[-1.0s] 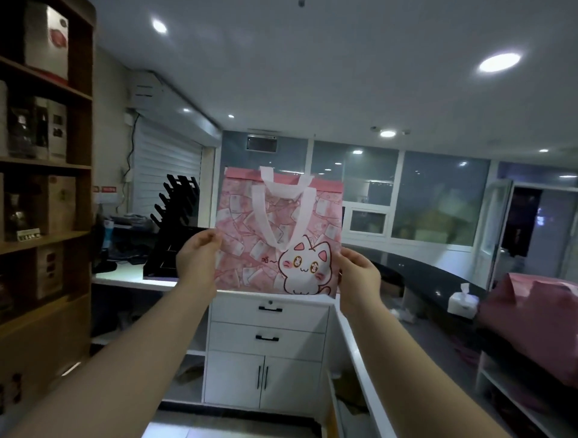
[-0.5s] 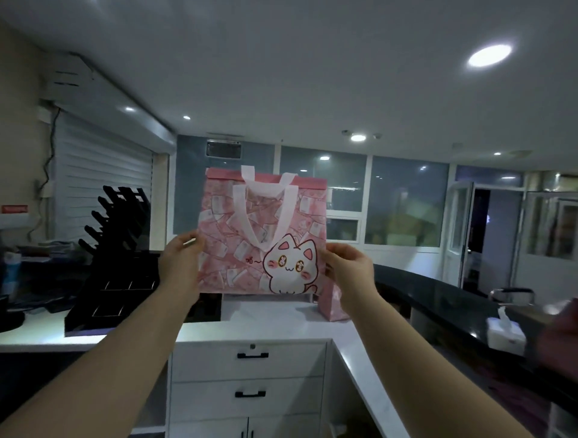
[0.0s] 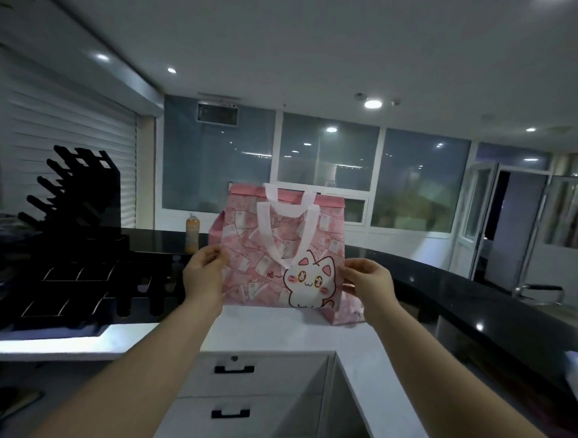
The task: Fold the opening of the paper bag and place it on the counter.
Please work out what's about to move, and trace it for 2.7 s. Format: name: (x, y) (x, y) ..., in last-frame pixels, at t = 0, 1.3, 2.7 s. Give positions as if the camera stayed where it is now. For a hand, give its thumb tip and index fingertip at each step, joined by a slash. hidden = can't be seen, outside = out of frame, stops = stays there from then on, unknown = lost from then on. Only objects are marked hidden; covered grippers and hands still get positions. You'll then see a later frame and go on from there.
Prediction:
pink cat-print bag with white handles: (282, 247) (327, 218) (345, 240)
left hand: (225, 251)/(224, 245) (306, 223)/(307, 220) (337, 249)/(334, 249)
right hand: (340, 269)/(339, 266) (326, 234)/(334, 226) (355, 256)/(353, 248)

